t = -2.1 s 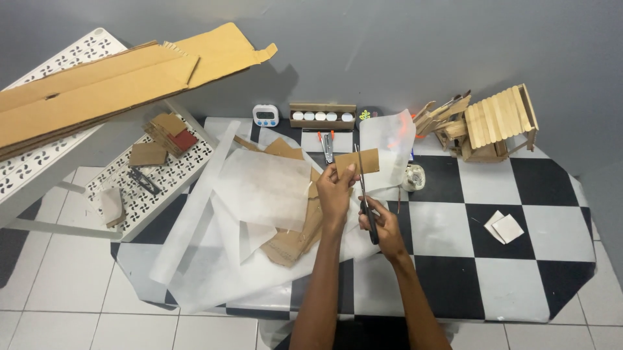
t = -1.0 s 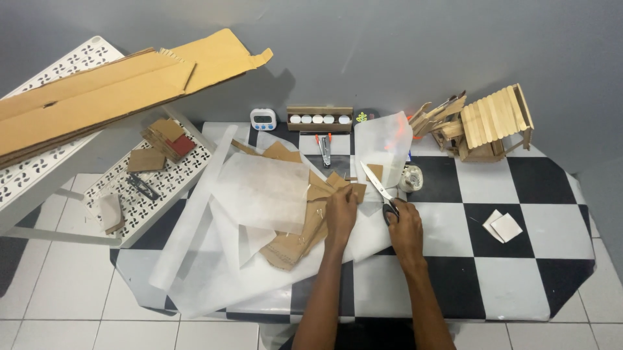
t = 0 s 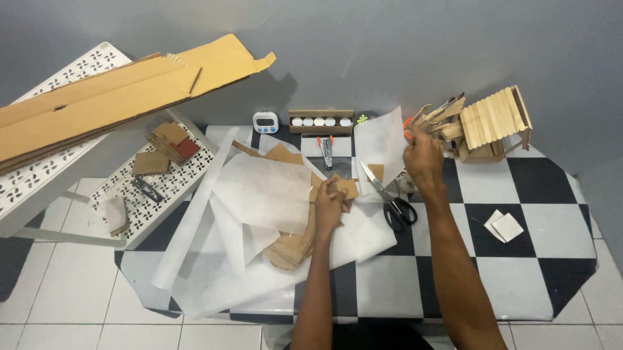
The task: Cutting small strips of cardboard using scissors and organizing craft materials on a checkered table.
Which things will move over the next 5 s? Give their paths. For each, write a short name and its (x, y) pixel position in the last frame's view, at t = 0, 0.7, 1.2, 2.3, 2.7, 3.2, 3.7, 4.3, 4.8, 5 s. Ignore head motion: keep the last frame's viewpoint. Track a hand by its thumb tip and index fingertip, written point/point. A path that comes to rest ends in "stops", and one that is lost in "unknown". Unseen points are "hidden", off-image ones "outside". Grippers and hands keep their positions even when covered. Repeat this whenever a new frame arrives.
brown cardboard square: (347, 189) (349, 188) (357, 136) (336, 185) (343, 192) (347, 184) stops
white translucent sheet: (381, 146) (387, 112) (424, 115) (371, 154) (361, 155) (355, 156) (359, 156) (366, 162) stops
left hand: (344, 193)/(337, 180) (349, 186)/(355, 183) (370, 131)/(368, 120) (352, 194)/(334, 174) (337, 188)/(341, 176) (349, 193)/(320, 167) (345, 190)/(344, 185) (352, 197)/(341, 182) stops
right hand: (413, 145)/(406, 131) (430, 117)/(431, 96) (508, 101)/(526, 83) (377, 164)/(391, 154) (355, 179)/(380, 160) (359, 179)/(373, 161) (364, 178)/(373, 166) (364, 183)/(377, 164) stops

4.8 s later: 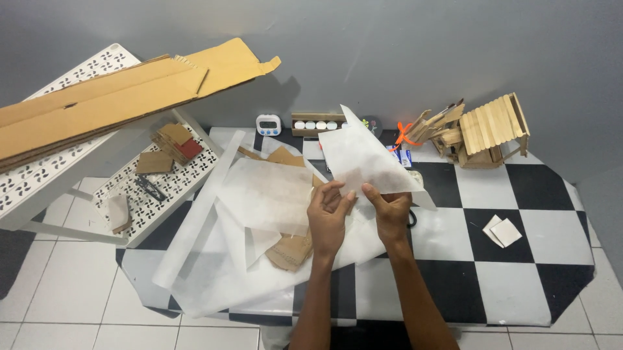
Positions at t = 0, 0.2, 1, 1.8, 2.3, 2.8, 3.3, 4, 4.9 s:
black-handled scissors: (412, 218) (412, 218) (412, 218) (412, 218) (412, 218) (374, 197) (386, 213) (370, 238) (375, 226)
brown cardboard square: (349, 183) (348, 182) (349, 177) (346, 177) (346, 177) (335, 177) (334, 169) (338, 160) (348, 181)
white translucent sheet: (366, 162) (366, 163) (367, 162) (361, 159) (358, 160) (347, 157) (339, 155) (341, 142) (346, 156)
left hand: (352, 193)/(344, 183) (351, 193)/(344, 179) (355, 187)/(346, 171) (353, 186)/(342, 169) (352, 187)/(341, 171) (343, 184)/(332, 169) (343, 177)/(330, 161) (345, 166)/(334, 152) (357, 191)/(345, 174)
right hand: (364, 184)/(376, 167) (364, 183)/(377, 165) (360, 180)/(373, 165) (357, 180)/(368, 166) (361, 181)/(371, 169) (378, 194)/(373, 196) (391, 228)/(395, 211) (369, 272)/(359, 241) (360, 243)/(365, 219)

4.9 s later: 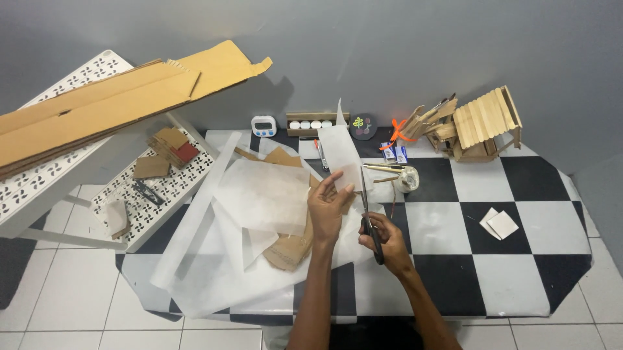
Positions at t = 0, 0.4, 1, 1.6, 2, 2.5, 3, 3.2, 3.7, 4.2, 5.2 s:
black-handled scissors: (368, 219) (369, 217) (372, 219) (373, 219) (374, 219) (373, 212) (379, 212) (383, 212) (396, 194) stops
brown cardboard square: (344, 178) (348, 178) (352, 181) (355, 183) (355, 183) (356, 183) (350, 186) (343, 187) (339, 174) (346, 171) (350, 172)
white translucent sheet: (341, 153) (344, 150) (345, 154) (349, 157) (350, 156) (352, 156) (353, 157) (349, 161) (343, 157) (352, 155) (358, 159)
left hand: (353, 187)/(340, 171) (357, 188)/(344, 171) (358, 189)/(347, 173) (361, 192)/(351, 174) (361, 193)/(351, 175) (360, 194)/(354, 175) (353, 194)/(349, 174) (344, 195)/(343, 174) (337, 185)/(343, 162) (345, 181)/(356, 155) (345, 184)/(355, 153)
right hand: (358, 239)/(362, 216) (358, 235)/(363, 214) (360, 237)/(365, 217) (363, 233)/(366, 217) (364, 233)/(368, 220) (362, 223)/(366, 211) (372, 232)/(375, 216) (381, 234)/(379, 216) (398, 213)/(395, 197) (400, 210)/(395, 191) (399, 210)/(392, 192)

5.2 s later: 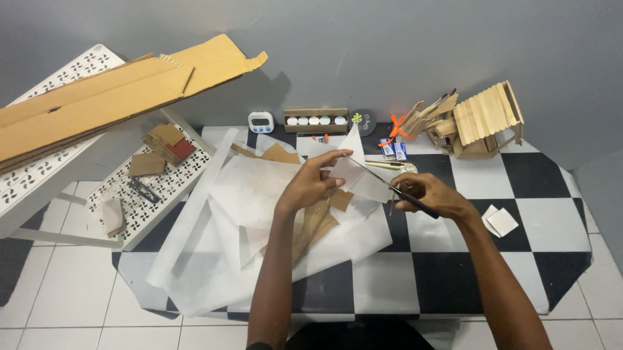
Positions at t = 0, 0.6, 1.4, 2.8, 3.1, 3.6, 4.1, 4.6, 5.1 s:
black-handled scissors: (395, 190) (397, 189) (393, 188) (385, 193) (365, 200) (371, 194) stops
brown cardboard square: (347, 172) (349, 173) (348, 172) (349, 182) (342, 187) (348, 199) (345, 215) (357, 161) (356, 175)
white translucent sheet: (353, 160) (354, 162) (354, 162) (321, 181) stops
small white translucent square: hidden hidden hidden (350, 182) (343, 187) (350, 199) (382, 215) stops
small glue jar: (408, 170) (408, 170) (408, 170) (408, 170) (408, 170) (408, 170) (408, 170) (400, 172) (355, 194)
glue applicator stick: (385, 168) (385, 168) (385, 168) (385, 168) (385, 168) (385, 168) (385, 168) (381, 164) (367, 205)
left hand: (342, 184)/(352, 152) (343, 185)/(353, 155) (345, 184)/(353, 152) (343, 192)/(352, 170) (339, 195)/(340, 172) (349, 210)/(350, 187) (348, 217)/(348, 209) (363, 166)/(357, 155) (347, 177)/(352, 168)
right hand: (397, 209)/(391, 191) (396, 208)/(389, 189) (393, 211)/(383, 190) (384, 212)/(381, 195) (370, 212)/(365, 196) (354, 203)/(358, 191) (399, 205)/(411, 201) (396, 182)/(423, 159) (359, 214)/(361, 209)

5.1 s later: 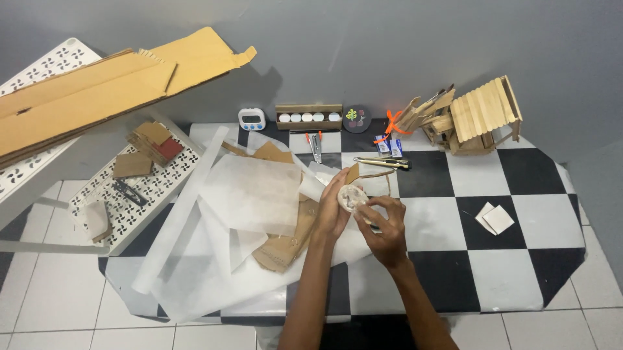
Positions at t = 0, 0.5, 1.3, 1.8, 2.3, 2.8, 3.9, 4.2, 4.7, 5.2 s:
brown cardboard square: (352, 174) (359, 174) (361, 169) (360, 170) (360, 173) (356, 169) (363, 167) (362, 169) (364, 171) (366, 172)
small glue jar: (352, 198) (353, 202) (356, 195) (354, 196) (356, 199) (356, 194) (359, 199) (359, 201) (362, 202) (366, 200)
glue applicator stick: (365, 208) (367, 213) (364, 206) (362, 206) (364, 207) (387, 201) (385, 213) (376, 224) (388, 214) (388, 218)
left hand: (343, 176)/(348, 166) (346, 181)/(356, 168) (352, 176)/(358, 163) (349, 177)/(357, 164) (351, 180)/(358, 168) (348, 177)/(352, 165) (353, 179)/(359, 161) (353, 181)/(359, 162) (356, 183)/(360, 165) (359, 183)/(362, 165)
right hand: (355, 215)/(358, 210) (359, 215)/(366, 215) (360, 205)/(360, 206) (356, 210)/(354, 213) (361, 211)/(357, 215) (400, 200)/(403, 200) (382, 212)/(385, 214) (375, 220)/(376, 223) (391, 213)/(393, 214) (392, 217)/(394, 219)

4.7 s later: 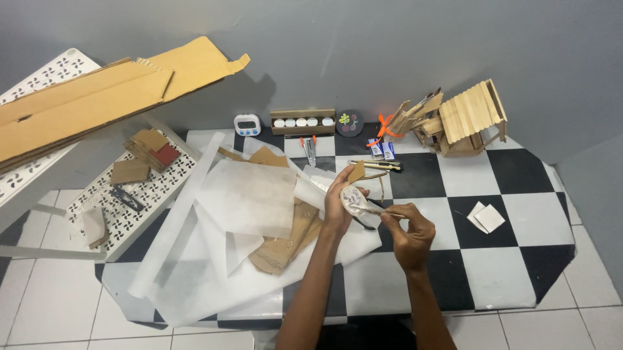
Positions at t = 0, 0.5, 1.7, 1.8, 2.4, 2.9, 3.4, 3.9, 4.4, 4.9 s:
brown cardboard square: (356, 172) (359, 173) (371, 146) (358, 121) (339, 174) (337, 179) (340, 182) (338, 183) (333, 182) (332, 183)
small glue jar: (353, 200) (358, 198) (418, 191) stops
glue applicator stick: (380, 212) (380, 216) (449, 183) (455, 177) (380, 179) (370, 178) (367, 181) (370, 176) (367, 181) (363, 181)
left hand: (349, 184)/(353, 166) (352, 184)/(355, 167) (374, 147)/(372, 139) (362, 121)/(360, 113) (350, 174)/(338, 164) (349, 184)/(334, 169) (349, 189)/(335, 173) (348, 189)/(332, 170) (343, 188)/(329, 171) (343, 188)/(329, 172)
right hand: (383, 210)/(384, 211) (384, 215)/(386, 217) (454, 198)/(453, 201) (461, 191)/(458, 195) (397, 182)/(395, 179) (387, 180)/(385, 178) (386, 182)/(384, 180) (382, 185)/(386, 177) (375, 190)/(379, 183) (373, 190)/(377, 181)

